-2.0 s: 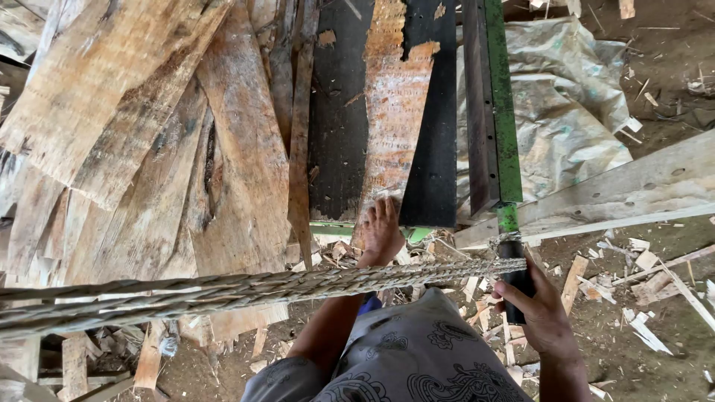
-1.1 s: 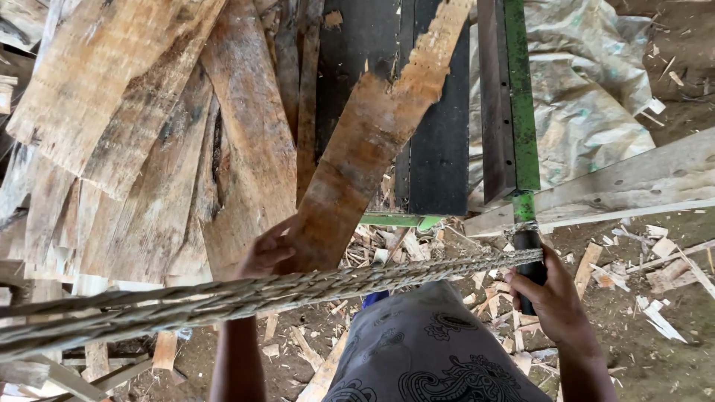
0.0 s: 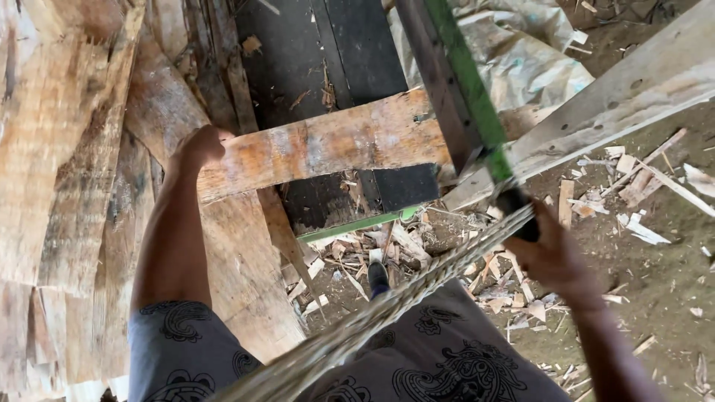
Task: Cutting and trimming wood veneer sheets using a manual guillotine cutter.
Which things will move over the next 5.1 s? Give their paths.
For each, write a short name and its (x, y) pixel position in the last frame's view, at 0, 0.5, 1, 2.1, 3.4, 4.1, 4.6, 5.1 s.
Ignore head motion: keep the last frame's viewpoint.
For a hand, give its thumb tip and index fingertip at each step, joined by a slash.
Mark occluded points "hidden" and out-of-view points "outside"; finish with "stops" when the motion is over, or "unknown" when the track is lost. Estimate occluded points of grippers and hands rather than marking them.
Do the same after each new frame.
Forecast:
short orange-brown veneer strip: (324, 145) (306, 150) (379, 119) (386, 98) (377, 133) (360, 149) (356, 199) (371, 208)
green guillotine blade arm with black handle: (460, 89) (438, 108) (422, 103) (440, 91) (420, 110) (448, 95) stops
thin veneer offcut with wide tip: hidden hidden hidden hidden hidden hidden (396, 197) (418, 199)
left hand: (215, 151)/(233, 138) (212, 170)/(219, 153) (377, 190)/(371, 176) (379, 162)/(374, 148) (377, 209)/(365, 194) (341, 255)/(343, 236) (317, 291)/(324, 255) (323, 295)/(326, 258)
right hand: (507, 234)/(508, 199) (477, 255)/(488, 226) (470, 258)/(484, 219) (487, 257)/(493, 220) (474, 264)/(484, 226) (482, 255)/(469, 227) (404, 186)/(404, 192) (421, 189)/(421, 190)

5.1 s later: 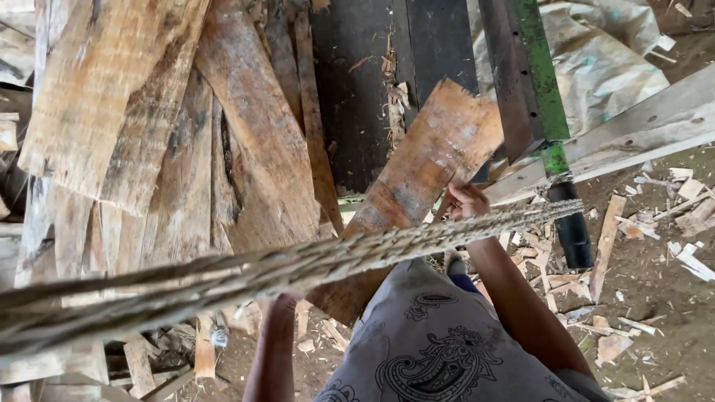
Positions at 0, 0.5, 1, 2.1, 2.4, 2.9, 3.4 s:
short orange-brown veneer strip: (402, 195) (401, 202) (384, 216) (296, 201) (316, 173) (384, 138) (435, 165)
thin veneer offcut with wide tip: (449, 195) (466, 203) (442, 200) (395, 160) (435, 209) hidden hidden
left hand: (344, 271)/(352, 236) (345, 279)/(347, 265) (350, 290)/(346, 285) (305, 220)/(303, 210) (307, 176)/(304, 167) (360, 102)/(363, 101) (397, 240)/(396, 229)
right hand: (454, 186)/(454, 186) (471, 201)/(466, 201) (451, 209)/(446, 201) (424, 201)/(424, 199) (456, 229)/(459, 227) (449, 254)/(441, 243) (432, 253)/(424, 243)

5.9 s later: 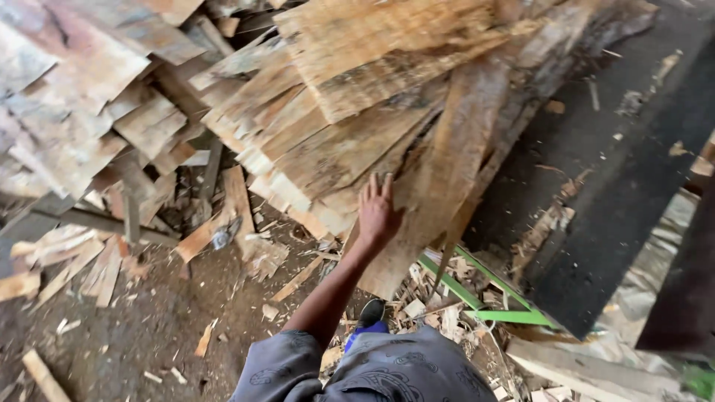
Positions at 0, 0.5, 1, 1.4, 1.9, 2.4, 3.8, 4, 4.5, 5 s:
green guillotine blade arm with black handle: (687, 279) (687, 279) (687, 279) (687, 279) (687, 279) (687, 279) (687, 279) (687, 279) (688, 257) (702, 261)
long veneer sheet with curved notch: (464, 128) (464, 128) (464, 128) (463, 152) (471, 159) (477, 138) (553, 200) (553, 219) (571, 220) (594, 228)
left hand: (407, 209)/(387, 173) (380, 163)/(363, 137) (347, 119)/(316, 110) (377, 199)/(356, 167) (383, 246)/(373, 229) (388, 272)/(384, 250) (406, 298)/(411, 289) (410, 319)/(413, 312) (435, 299)/(443, 286) (449, 315)/(447, 309)

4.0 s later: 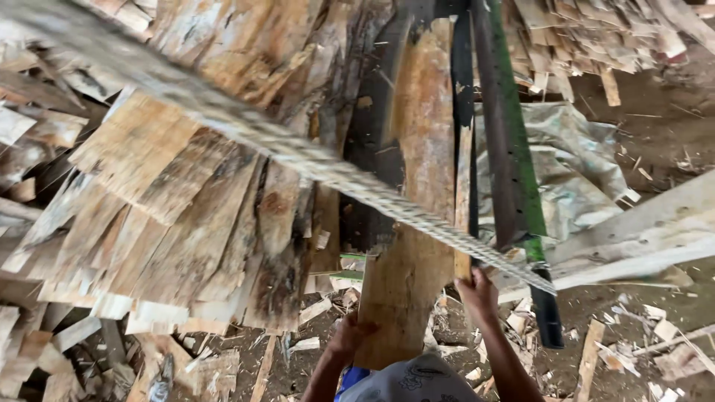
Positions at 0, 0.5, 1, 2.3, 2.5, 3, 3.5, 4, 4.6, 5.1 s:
green guillotine blade arm with black handle: (508, 145) (521, 140) (519, 138) (493, 170) (501, 162) (519, 151) (519, 151) (519, 151) (519, 151) (522, 161)
long veneer sheet with curved notch: (425, 168) (442, 158) (455, 155) (454, 156) (455, 154) (444, 152) (459, 152) (441, 158) (412, 159) (416, 161)
left hand: (375, 324)/(376, 314) (386, 291)/(386, 275) (402, 298)/(399, 292) (409, 286)/(407, 277) (398, 280)/(397, 271) (376, 282)/(385, 278) (414, 292)/(408, 271) (419, 260)/(440, 268) (403, 267)/(395, 253) (407, 268)/(402, 260)
right hand: (457, 277)/(466, 270) (544, 286)/(530, 266) (526, 306)/(539, 277) (481, 328)/(497, 312) (490, 320)/(502, 304) (524, 305)/(494, 296) (453, 287)/(459, 281) (414, 300)/(426, 272) (541, 323)/(528, 308) (543, 315)/(532, 297)

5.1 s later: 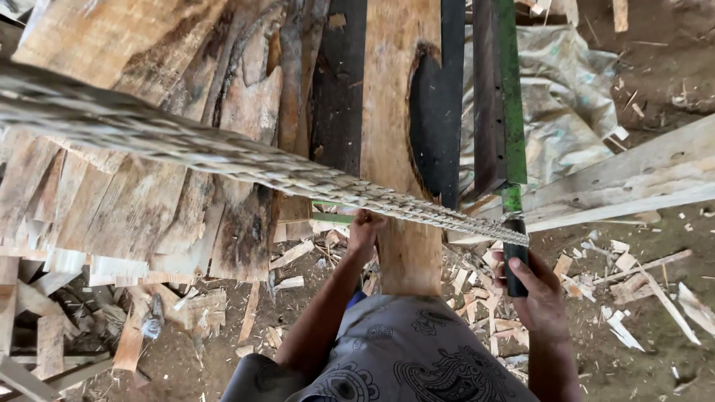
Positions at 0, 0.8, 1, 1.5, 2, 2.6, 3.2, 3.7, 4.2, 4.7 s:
green guillotine blade arm with black handle: (503, 100) (502, 112) (505, 112) (501, 105) (509, 100) (498, 95) (522, 100) (540, 110) (484, 133) (517, 110)
long veneer sheet with curved notch: (388, 106) (386, 107) (387, 107) (349, 110) (303, 130) (281, 144) (208, 85) (240, 90) (233, 96) (221, 83)
left hand: (384, 221)/(378, 214) (383, 212)/(380, 202) (379, 203)/(374, 189) (308, 205)/(310, 192) (292, 208)/(297, 204) (299, 141)/(305, 139) (187, 99)/(183, 88) (226, 101)/(222, 95) (224, 106)/(222, 108) (218, 96)/(216, 94)
right hand: (517, 263)/(507, 245) (514, 263)/(506, 249) (515, 261)/(507, 246) (508, 263)/(502, 249) (514, 262)/(508, 251) (500, 262)/(508, 239) (516, 250)/(522, 223) (543, 259)/(543, 234) (485, 275)/(499, 258) (517, 259)/(524, 246)

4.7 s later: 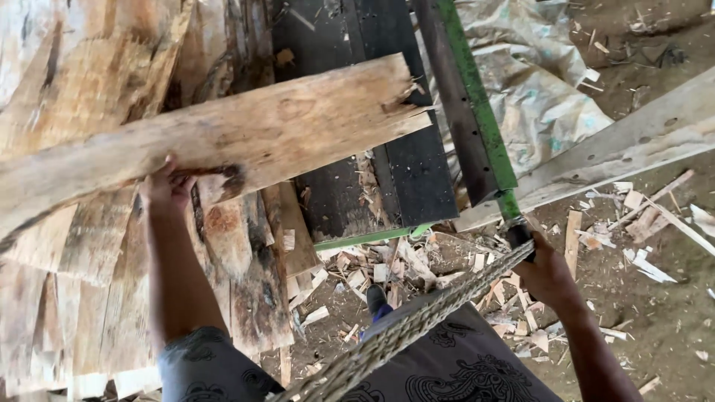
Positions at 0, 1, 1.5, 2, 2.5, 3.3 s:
green guillotine blade arm with black handle: (469, 106) (451, 112) (461, 98) (464, 96) (477, 95) (467, 96)
long veneer sheet with curved notch: (168, 145) (182, 112) (165, 132) (144, 83) (276, 114) (297, 147)
left hand: (171, 156)/(168, 155) (170, 124)/(167, 123) (180, 133)/(183, 138) (170, 72)/(195, 68) (359, 48)/(349, 27) (330, 256)/(322, 258)
right hand: (511, 252)/(516, 236) (496, 247)/(496, 237) (506, 257)/(510, 240) (498, 248)/(508, 233) (501, 241)/(509, 228) (490, 230)/(500, 214)

